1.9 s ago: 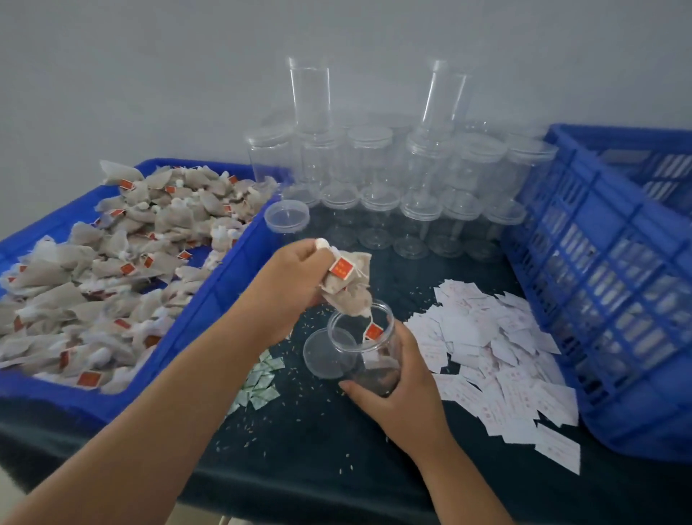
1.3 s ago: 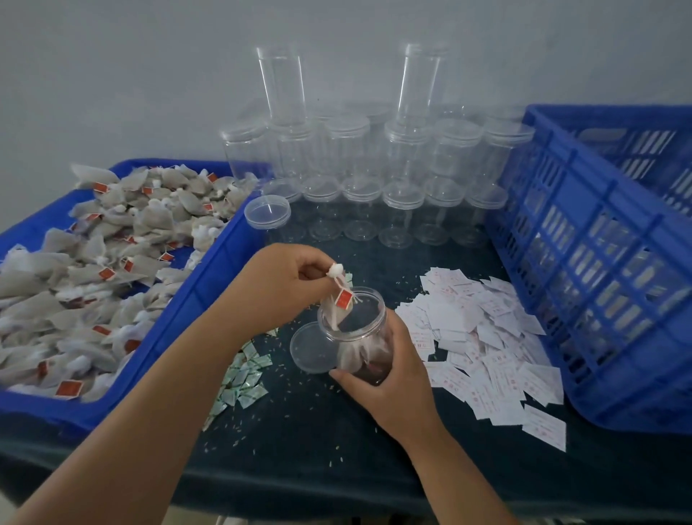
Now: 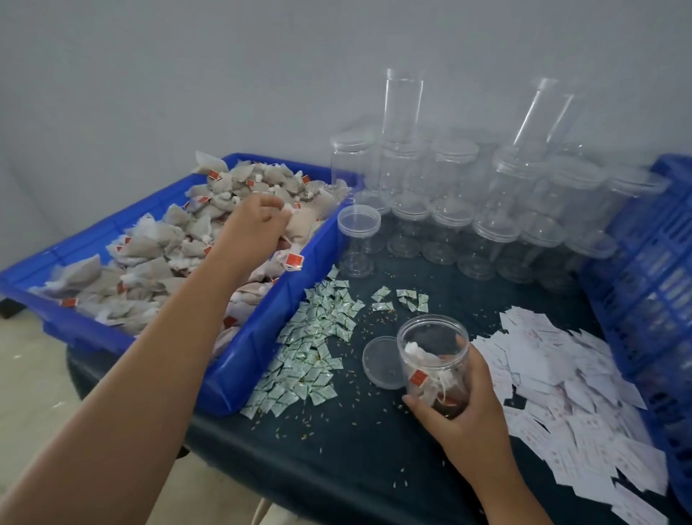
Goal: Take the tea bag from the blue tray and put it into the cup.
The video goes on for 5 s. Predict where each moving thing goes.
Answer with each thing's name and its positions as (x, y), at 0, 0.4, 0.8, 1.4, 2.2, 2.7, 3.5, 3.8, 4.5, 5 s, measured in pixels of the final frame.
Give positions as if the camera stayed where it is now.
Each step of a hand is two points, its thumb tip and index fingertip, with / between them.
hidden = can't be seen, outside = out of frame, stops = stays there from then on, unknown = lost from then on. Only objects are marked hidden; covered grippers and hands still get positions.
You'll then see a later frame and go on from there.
clear plastic cup: (436, 365) (439, 365) (436, 365) (436, 364) (437, 364) (446, 365) (453, 357) (454, 355) (502, 369) (494, 365)
tea bag with red tag: (299, 225) (446, 365) (446, 390) (445, 389) (447, 389) (449, 394) (458, 389) (458, 385) (496, 407) (495, 404)
tea bag with red tag: hidden hidden hidden hidden (400, 263) (453, 367) (457, 365) (459, 361) (504, 378) (500, 372)
small green sachet: hidden hidden hidden hidden hidden hidden (380, 307) (390, 291) (485, 388) (478, 379)
left hand: (286, 208)/(287, 207) (437, 331)/(439, 326) (296, 257)/(271, 280) (256, 291)/(252, 294) (408, 277)/(420, 252) (446, 336)/(444, 362) (383, 310)/(377, 300) (395, 294)/(388, 288) (471, 321)/(474, 328) (461, 342)/(465, 337)
right hand: (401, 404)/(444, 337) (406, 401)/(449, 336) (406, 404)/(447, 341) (402, 406)/(443, 343) (406, 402)/(448, 337) (413, 393)/(451, 337) (419, 388)/(468, 334) (420, 384)/(467, 332) (455, 387)/(524, 341) (450, 383)/(517, 338)

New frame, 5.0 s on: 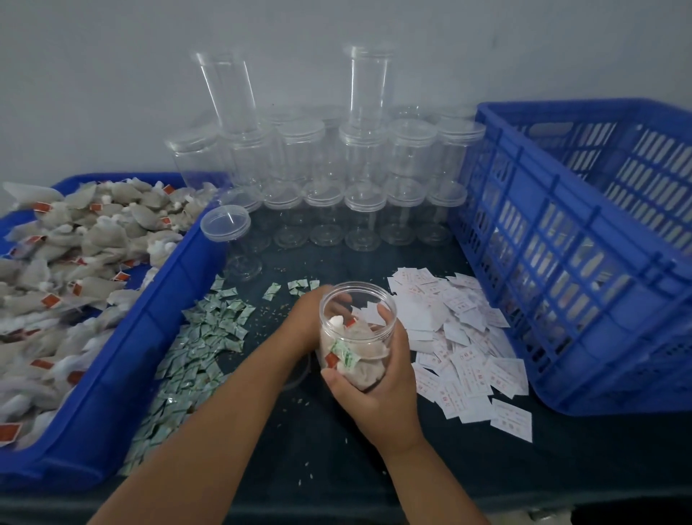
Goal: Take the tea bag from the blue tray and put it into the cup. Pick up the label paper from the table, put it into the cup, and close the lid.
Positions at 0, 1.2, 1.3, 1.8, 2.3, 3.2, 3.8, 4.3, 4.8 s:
clear plastic cup: (357, 336) (342, 335) (339, 336) (325, 345) (336, 353) (331, 379) (330, 379) (338, 366) (545, 250)
clear round plastic lid: (295, 371) (282, 362) (284, 361) (274, 300) (326, 325) (329, 323) (337, 332) (340, 341) (584, 215)
tea bag with red tag: (363, 372) (351, 372) (348, 372) (337, 378) hidden hidden hidden hidden hidden
tea bag with red tag: (363, 341) (350, 346) (348, 346) (336, 354) hidden hidden hidden hidden hidden
small green sachet: (345, 354) (331, 358) (329, 358) (318, 366) hidden hidden hidden hidden (520, 268)
white label paper: (368, 315) (341, 324) (337, 325) (321, 335) hidden hidden hidden (341, 350) hidden
left hand: (347, 318)/(350, 312) (290, 338)/(269, 324) (291, 378)/(266, 346) (289, 290)/(286, 274) (367, 376)/(355, 307) (360, 337)/(359, 325) (354, 341)/(339, 289) (298, 309)/(345, 322) (451, 222)/(482, 239)
right hand: (322, 366)/(371, 304) (313, 367)/(357, 304) (310, 367)/(353, 303) (299, 380)/(336, 312) (301, 382)/(334, 315) (312, 391)/(322, 344) (309, 388)/(328, 329) (310, 377)/(362, 295) (544, 261)/(573, 169)

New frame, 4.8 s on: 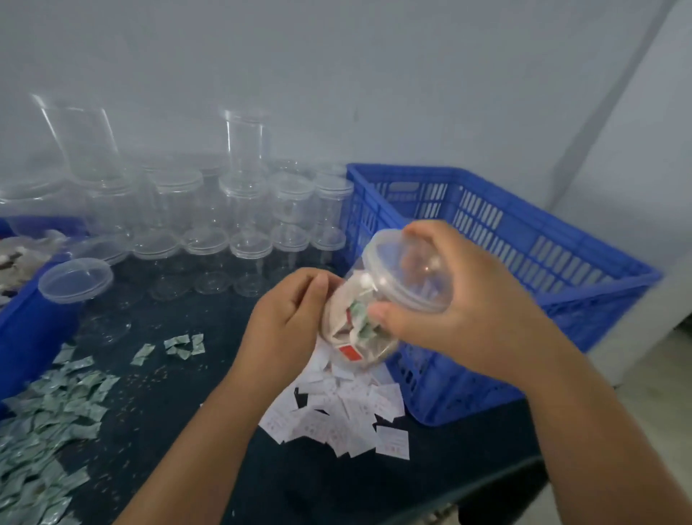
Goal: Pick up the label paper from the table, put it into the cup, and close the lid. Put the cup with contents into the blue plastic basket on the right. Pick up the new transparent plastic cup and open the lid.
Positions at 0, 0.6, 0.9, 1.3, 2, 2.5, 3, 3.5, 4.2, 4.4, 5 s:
clear plastic cup: (378, 303) (469, 213) (443, 237) hidden hidden hidden hidden hidden hidden hidden hidden
clear round plastic lid: (408, 271) (471, 182) (441, 217) hidden hidden hidden hidden hidden hidden hidden hidden
clear plastic cup: (93, 310) (93, 310) (93, 310) (93, 310) (93, 310) (93, 310) (93, 300) (229, 376) (216, 393) (233, 371) (226, 388)
clear round plastic lid: (76, 279) (76, 279) (76, 279) (76, 279) (76, 279) (76, 279) (85, 267) (225, 349) (181, 372) (161, 398) (174, 430)
left hand: (319, 275)/(345, 288) (427, 305)/(431, 261) (413, 298)/(430, 268) (413, 298)/(430, 270) (318, 308)/(320, 323) (174, 377)/(169, 398) (166, 384)/(164, 401) (126, 342)/(164, 363) (214, 362)/(177, 354) (175, 352)/(182, 371) (157, 391)/(150, 382)
right hand: (374, 314)/(393, 238) (449, 204)/(476, 174) (430, 235)/(451, 210) (417, 224)/(443, 235) (271, 312)/(270, 284) (120, 352)/(159, 308) (54, 311)/(110, 277) (199, 407)/(234, 346) (181, 432)/(208, 376) (191, 408)/(247, 345) (191, 420)/(233, 356)

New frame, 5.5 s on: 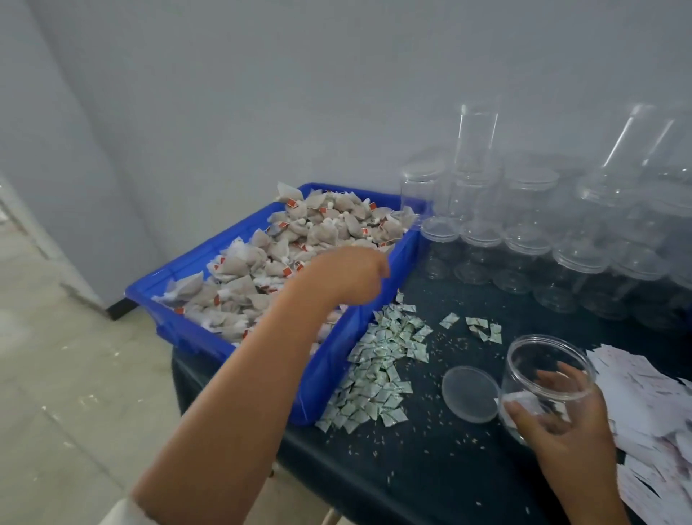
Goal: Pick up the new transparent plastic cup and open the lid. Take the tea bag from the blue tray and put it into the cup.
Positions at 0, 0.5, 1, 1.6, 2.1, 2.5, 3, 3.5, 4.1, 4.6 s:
clear plastic cup: (543, 390) (543, 387) (541, 387) (534, 389) (538, 387) (535, 386) (535, 390) (528, 388) (532, 390) (534, 390)
tea bag with red tag: hidden hidden (321, 264) (540, 361) (535, 400) (531, 398) (529, 397) (522, 397) (525, 409) (527, 408)
tea bag with red tag: hidden hidden hidden hidden hidden hidden hidden (507, 321) (539, 379) (541, 378)
left hand: (363, 275)/(379, 276) (313, 319)/(324, 313) (314, 252)/(322, 248) (540, 353)/(532, 337) (544, 365)/(541, 340) (386, 269)/(394, 273) (324, 299)/(325, 306) (510, 308)/(514, 305) (339, 296)/(350, 298) (333, 294)/(322, 300)
right hand: (508, 415)/(551, 361) (508, 413)/(555, 364) (503, 407)/(551, 365) (495, 410)/(536, 362) (499, 402)/(545, 363) (504, 405)/(545, 360) (498, 417)/(534, 365) (492, 411)/(533, 362) (496, 411)/(537, 363) (497, 415)/(533, 363)

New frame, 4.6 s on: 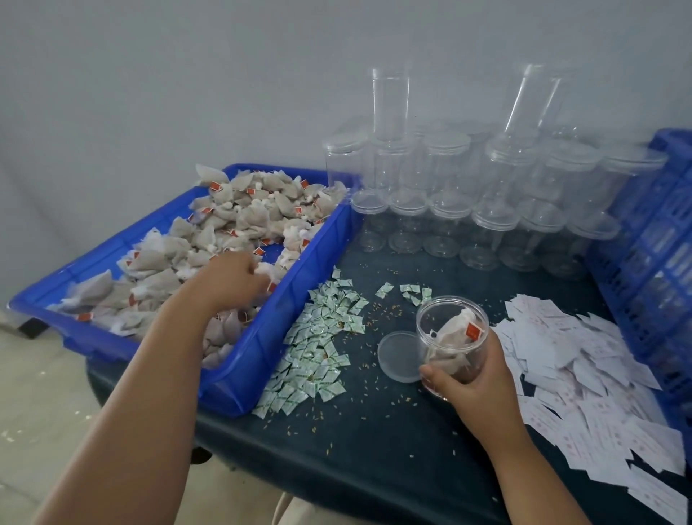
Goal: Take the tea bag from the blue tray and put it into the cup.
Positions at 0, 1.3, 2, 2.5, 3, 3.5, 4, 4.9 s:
clear plastic cup: (452, 344) (450, 345) (451, 342) (452, 343) (450, 343) (525, 330) (548, 330) (531, 331)
tea bag with red tag: hidden (436, 277) (451, 343) (452, 343) (451, 343) (522, 338) (541, 339) (523, 339)
small green sachet: hidden hidden hidden (357, 320) (428, 288) (488, 307) (545, 325) (528, 325)
white label paper: (447, 363) (447, 363) (447, 363) (447, 363) (447, 363) (447, 363) (459, 366) (457, 336)
left hand: (260, 278)/(248, 286) (443, 261)/(439, 260) (415, 270)/(438, 267) (354, 327)/(352, 324) (422, 292)/(423, 284) (437, 313)/(442, 318) (470, 367)/(460, 345) (470, 322)/(453, 320)
right hand: (420, 373)/(451, 320) (418, 367)/(453, 319) (421, 365)/(456, 321) (422, 368)/(455, 321) (420, 366)/(457, 319) (480, 341)/(540, 314) (507, 330)/(564, 322) (495, 330)/(549, 316)

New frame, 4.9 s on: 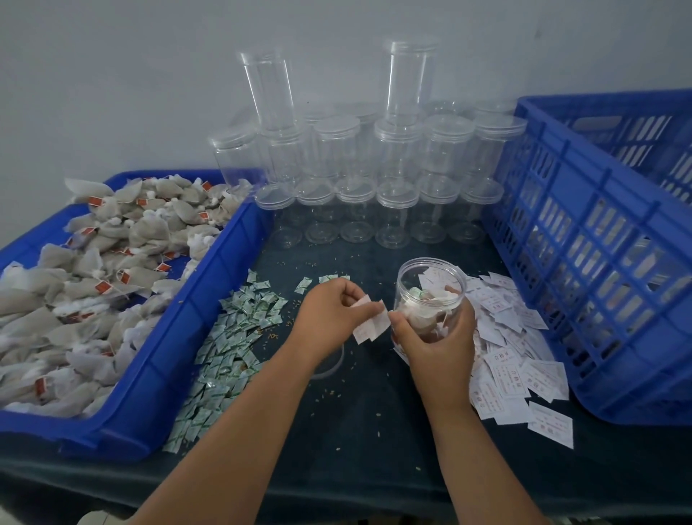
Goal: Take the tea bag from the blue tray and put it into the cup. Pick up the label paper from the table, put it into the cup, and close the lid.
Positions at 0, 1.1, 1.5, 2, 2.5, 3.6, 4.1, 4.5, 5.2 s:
clear plastic cup: (428, 301) (414, 304) (399, 309) (391, 312) (369, 326) (380, 344) (381, 350) (373, 336) (369, 349)
clear round plastic lid: (322, 356) (322, 356) (322, 356) (320, 350) (325, 279) (374, 310) (378, 306) (373, 298) (367, 309)
tea bag with red tag: (423, 310) (413, 313) (402, 322) (393, 326) (372, 338) hidden hidden hidden hidden
white label paper: (370, 318) (357, 275) (393, 306) (383, 308) (358, 324) hidden hidden (367, 302) (360, 312)
left hand: (379, 303)/(364, 303) (349, 271)/(352, 265) (396, 298)/(371, 266) (333, 358)/(303, 329) (339, 275)/(337, 269) (419, 322)/(398, 288) (417, 320)/(400, 278) (382, 331)/(367, 259) (395, 334)/(371, 276)
right hand: (394, 307)/(444, 284) (380, 320)/(425, 288) (365, 333)/(412, 285) (359, 340)/(404, 289) (341, 354)/(376, 299) (349, 360)/(360, 324) (354, 362)/(370, 321) (351, 347)/(369, 301) (347, 355)/(364, 314)

